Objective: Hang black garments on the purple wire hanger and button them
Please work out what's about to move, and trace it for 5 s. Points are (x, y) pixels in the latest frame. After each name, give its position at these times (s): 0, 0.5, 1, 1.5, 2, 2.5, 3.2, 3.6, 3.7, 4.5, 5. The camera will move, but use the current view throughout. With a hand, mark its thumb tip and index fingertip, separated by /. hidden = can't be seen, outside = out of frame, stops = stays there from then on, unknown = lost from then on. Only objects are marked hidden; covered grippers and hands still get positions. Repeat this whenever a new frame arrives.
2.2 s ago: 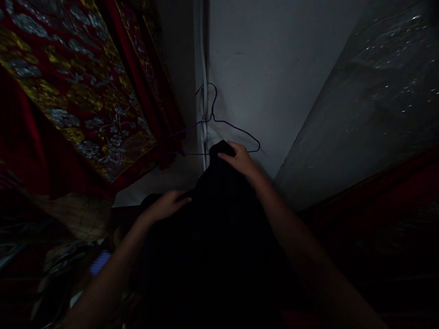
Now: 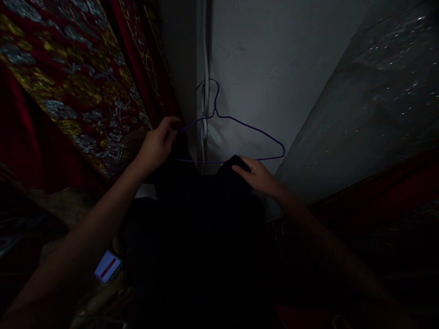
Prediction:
black short-sleeved garment: (204, 228) (216, 212) (214, 209) (225, 199) (179, 214) (197, 186) (200, 205) (201, 208) (203, 209) (207, 213) (207, 215)
purple wire hanger: (219, 135) (211, 126) (214, 130) (234, 108) (163, 181) (203, 100) (191, 130) (203, 129) stops
left hand: (177, 135)/(181, 129) (171, 130)/(175, 133) (170, 132)/(172, 135) (186, 120)/(190, 119) (173, 179)/(174, 180) (181, 160)/(188, 145) (203, 195)/(201, 199) (204, 197)/(198, 205) (204, 204)/(199, 210) (208, 216)/(207, 206) (209, 215)/(208, 208)

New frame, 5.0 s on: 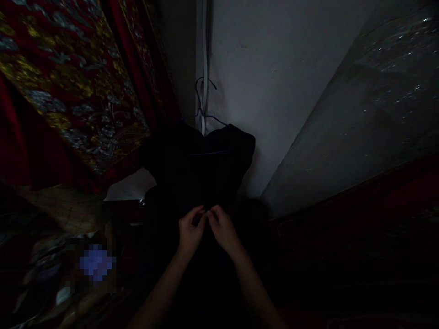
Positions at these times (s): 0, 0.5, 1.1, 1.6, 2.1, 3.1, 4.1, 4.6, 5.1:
black short-sleeved garment: (202, 215) (203, 215) (199, 212) (200, 212) (189, 215) (207, 228) (203, 212) (216, 208) (203, 205)
left hand: (205, 215)/(204, 208) (203, 216)/(201, 210) (211, 204)/(212, 198) (199, 134)/(199, 138) (145, 175)/(150, 180) (195, 211)/(192, 212) (166, 131)/(174, 128) (168, 126)/(169, 130) (165, 132)/(166, 130)
right hand: (209, 212)/(209, 216) (207, 214)/(205, 220) (209, 141)/(205, 147) (206, 149)/(207, 156) (205, 186)/(203, 190) (213, 159)/(206, 156) (238, 152)/(245, 134) unknown

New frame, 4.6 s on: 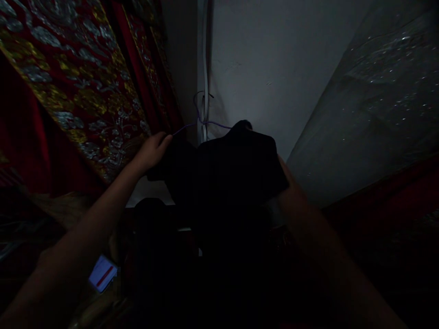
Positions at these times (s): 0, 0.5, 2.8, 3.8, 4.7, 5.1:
black short-sleeved garment: (218, 215) (206, 212) (201, 216) (204, 219) (198, 220) (199, 251)
left hand: (172, 137)/(173, 140) (170, 143)/(170, 141) (187, 211)/(176, 202) (209, 205)/(210, 204) (146, 185)/(146, 190) (187, 187)/(189, 188)

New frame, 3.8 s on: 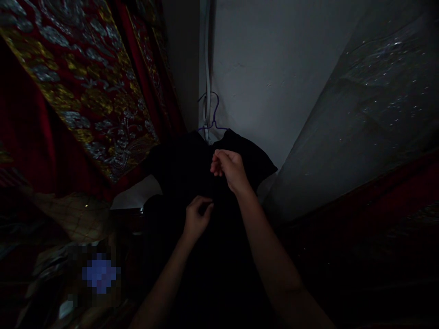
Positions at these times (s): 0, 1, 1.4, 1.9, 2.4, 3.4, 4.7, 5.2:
black short-sleeved garment: (207, 218) (201, 218) (204, 248) (208, 241) (216, 236) (204, 229) (219, 218) (211, 218)
purple wire hanger: (213, 142) (213, 142) (213, 142) (213, 142) (213, 142) (225, 140) (210, 142) (213, 140)
left hand: (212, 203)/(213, 203) (148, 185)/(148, 189) (191, 186)/(192, 186) (202, 178)/(203, 176) (208, 210)/(207, 217) (175, 185)/(169, 188) (188, 140)/(187, 137) (167, 145)/(168, 146)
right hand: (214, 148)/(213, 159) (213, 198)/(213, 206) (205, 209)/(207, 205) (206, 189)/(209, 194) (218, 176)/(221, 174) (242, 157)/(248, 166) unknown

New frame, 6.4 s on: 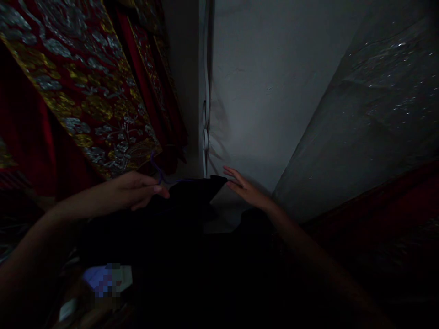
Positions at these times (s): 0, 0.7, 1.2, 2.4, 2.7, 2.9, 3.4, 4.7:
black short-sleeved garment: (171, 224) (200, 201) (210, 220) (205, 222) (199, 221) (201, 220) (202, 217) (196, 219)
purple wire hanger: (165, 194) (204, 123) (202, 144) stops
left hand: (164, 188)/(166, 196) (192, 193)/(199, 173) (209, 213)/(208, 216) (205, 226)/(208, 228) (199, 217)/(200, 219) (198, 194)/(200, 182) (202, 152)/(203, 154) (196, 155)/(199, 153)
right hand: (227, 183)/(222, 172) (263, 129)/(253, 134) (267, 173)/(268, 169) (209, 203)/(209, 211) (210, 145)/(209, 152) (208, 149)/(207, 160) (208, 157)/(207, 166) (199, 154)/(201, 160)

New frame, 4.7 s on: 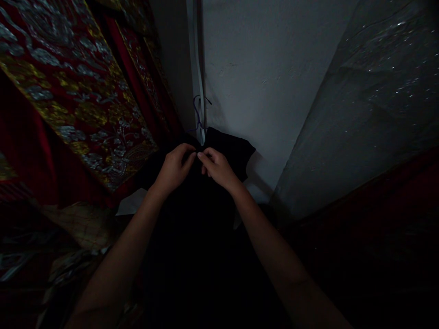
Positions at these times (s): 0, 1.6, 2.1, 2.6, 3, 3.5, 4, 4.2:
black short-sleeved garment: (198, 219) (202, 231) (207, 248) (209, 238) (198, 230) (202, 226) (199, 228) (195, 228)
left hand: (194, 155)/(197, 153) (167, 192)/(166, 193) (194, 188)/(197, 189) (196, 226)/(196, 225) (170, 198)/(167, 202) (168, 179)/(160, 190) (161, 172)/(157, 179) (159, 156)/(159, 159)
right hand: (197, 154)/(200, 160) (227, 188)/(227, 196) (195, 211)/(194, 196) (222, 171)/(222, 176) (221, 153)/(231, 164) (226, 155)/(237, 166) (224, 159)/(233, 169) (218, 163)/(228, 174)

